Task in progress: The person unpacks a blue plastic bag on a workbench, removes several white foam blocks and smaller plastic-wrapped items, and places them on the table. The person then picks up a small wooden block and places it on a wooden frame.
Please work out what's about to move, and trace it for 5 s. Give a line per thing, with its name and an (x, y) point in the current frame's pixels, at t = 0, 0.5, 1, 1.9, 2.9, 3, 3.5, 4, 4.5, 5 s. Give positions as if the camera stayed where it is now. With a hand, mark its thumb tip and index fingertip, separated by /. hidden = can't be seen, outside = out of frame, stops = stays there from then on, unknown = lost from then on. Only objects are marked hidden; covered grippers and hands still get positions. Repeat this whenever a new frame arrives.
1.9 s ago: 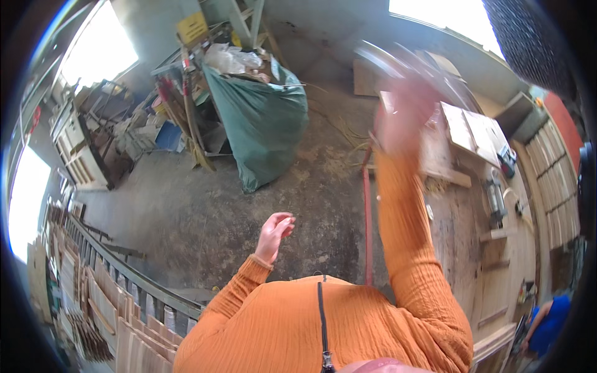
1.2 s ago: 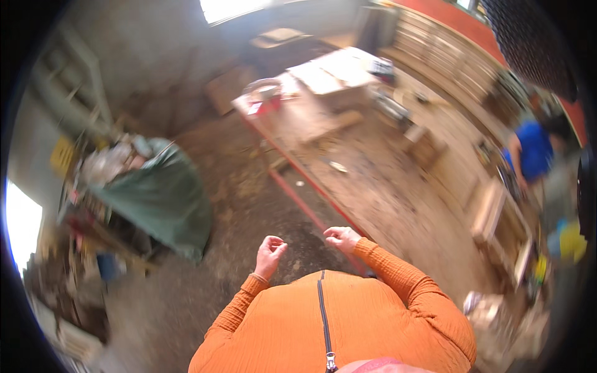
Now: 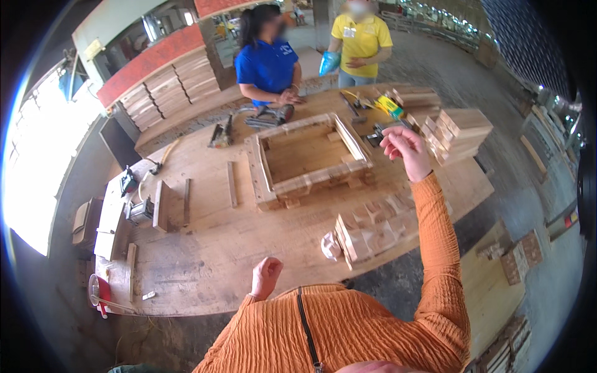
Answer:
blue plastic bag: (329, 62) (329, 62) (329, 58) (351, 55) (214, 277) (216, 273) (216, 272) (218, 272) (220, 265) (220, 266)
left hand: (282, 264)/(279, 264) (278, 261)/(276, 265) (275, 258)/(273, 263) (286, 235)/(282, 234) (214, 267)/(221, 263) (219, 263)/(221, 256) (225, 260)/(219, 248) (238, 236)/(236, 237) (241, 240)/(244, 242) (239, 241)/(242, 243)
right hand: (391, 135)/(384, 134) (353, 84)/(358, 82) (338, 69)/(344, 44) (373, 13)/(377, 13) (260, 245)/(248, 251) (261, 257)/(255, 261) (242, 245)/(247, 243) (237, 235)/(245, 235) (254, 231)/(260, 234) (251, 232)/(259, 233)

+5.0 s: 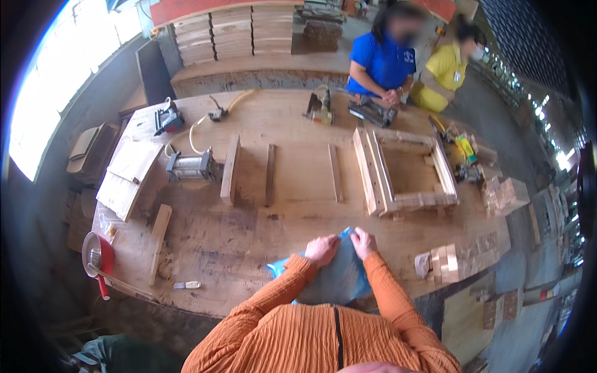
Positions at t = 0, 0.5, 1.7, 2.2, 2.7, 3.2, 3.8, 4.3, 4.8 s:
blue plastic bag: (331, 272) (326, 274) (335, 274) (335, 272) (349, 275) (347, 269) (347, 259) stops
left hand: (339, 241)/(335, 242) (336, 236)/(330, 239) (335, 235)/(328, 237) (361, 262)/(352, 262) (346, 263)/(345, 274) (338, 273)/(337, 276) (360, 269)/(358, 263) (365, 268)/(368, 266) (352, 268)/(351, 267)
right hand: (349, 233)/(355, 235) (351, 248)/(359, 253) (371, 263)/(375, 267) (372, 261)/(370, 268) (378, 279)/(377, 278) (359, 272)/(359, 268) (371, 265)/(368, 266) (375, 263)/(374, 264) (366, 274)/(367, 265)

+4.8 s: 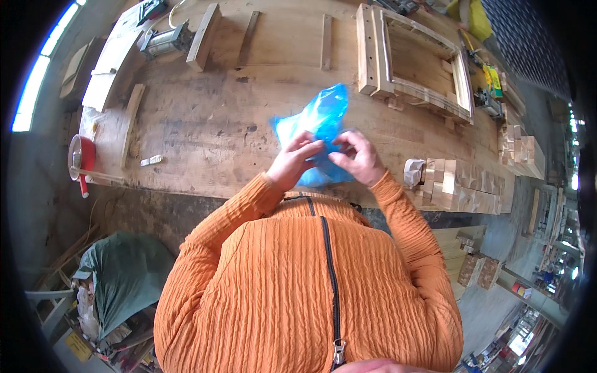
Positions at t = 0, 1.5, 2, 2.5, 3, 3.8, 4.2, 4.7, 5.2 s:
blue plastic bag: (316, 131) (318, 150) (315, 146) (323, 149) (322, 148) (322, 155) (321, 157) (324, 152) (326, 152)
striped wooden panel: hidden hidden outside outside outside outside (530, 302) (545, 110) (512, 43)
left hand: (317, 142)/(317, 142) (311, 127)/(311, 127) (316, 117)/(320, 117) (341, 113)/(341, 122) (336, 113)/(337, 118) (335, 123)/(332, 119) (333, 133)/(331, 134) (331, 140)/(332, 133) (333, 135)/(331, 143)
right hand: (334, 155)/(339, 144) (422, 124)/(411, 133) (423, 345)/(422, 342) outside outside outside (483, 347)/(491, 336) (548, 162)/(546, 149) (537, 93)/(529, 79)

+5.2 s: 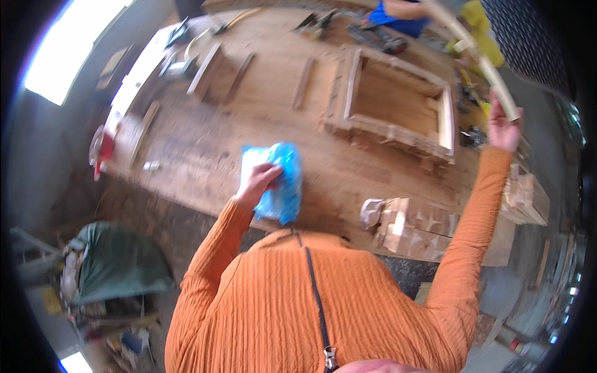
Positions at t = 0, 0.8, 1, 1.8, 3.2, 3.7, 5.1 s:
blue plastic bag: (274, 182) (271, 186) (268, 186) (266, 181) (278, 179) (264, 187) (273, 168)
striped wooden panel: (474, 51) (344, 91) stops
left hand: (281, 167)/(280, 175) (283, 170)/(285, 170) (279, 168)/(281, 170) (279, 141)/(283, 141) (274, 140)/(279, 145) (253, 161)/(261, 159) (258, 133)/(261, 134)
right hand: (519, 109)/(508, 95) (295, 168)/(296, 168) (293, 166)/(291, 169) (295, 157)/(294, 159) (277, 174)/(282, 145) (288, 154)/(286, 163) (255, 132)/(259, 128)

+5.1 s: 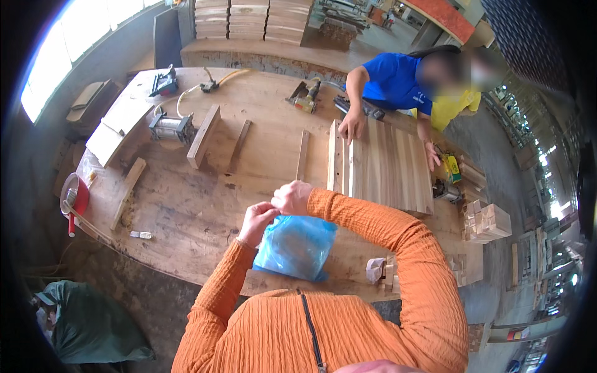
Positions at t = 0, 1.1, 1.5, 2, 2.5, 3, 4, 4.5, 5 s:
blue plastic bag: (297, 244) (292, 249) (289, 258) (288, 261) (289, 262) (292, 264) (299, 249) (297, 255) (291, 260)
left hand: (279, 210)/(281, 211) (275, 216)/(278, 213) (273, 228)/(276, 225) (258, 235)/(268, 246) (272, 242)/(276, 242) (280, 243)/(281, 242) (292, 231)/(292, 255) (281, 225)/(297, 241) (270, 248)/(274, 245)
right hand: (278, 209)/(280, 205) (300, 237)/(299, 232) (298, 225)/(292, 222) (292, 244)/(289, 243) (289, 246)/(287, 243) (284, 241)/(286, 236) (333, 250)/(334, 235) (306, 244)/(299, 236) (305, 262)/(297, 255)

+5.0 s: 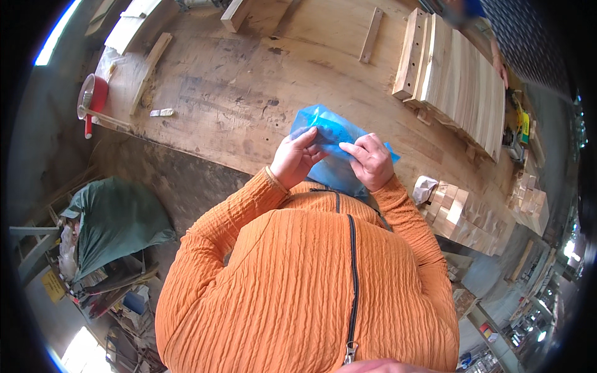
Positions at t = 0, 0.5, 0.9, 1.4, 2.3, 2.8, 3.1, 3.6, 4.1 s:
left hand: (314, 129)/(320, 127) (313, 132)/(312, 122) (319, 133)/(315, 121) (313, 135)/(309, 130) (323, 136)/(317, 133) (316, 136)/(310, 131) (310, 137)/(307, 129) (328, 147)/(333, 152) (322, 145)/(324, 145)
right hand: (354, 156)/(345, 145) (334, 131)/(334, 125) (347, 117)/(349, 118) (402, 222)/(399, 220) (336, 127)/(341, 126) (409, 227)/(408, 231) (394, 186)/(399, 170) (364, 168)/(362, 162) (352, 182)/(351, 177)

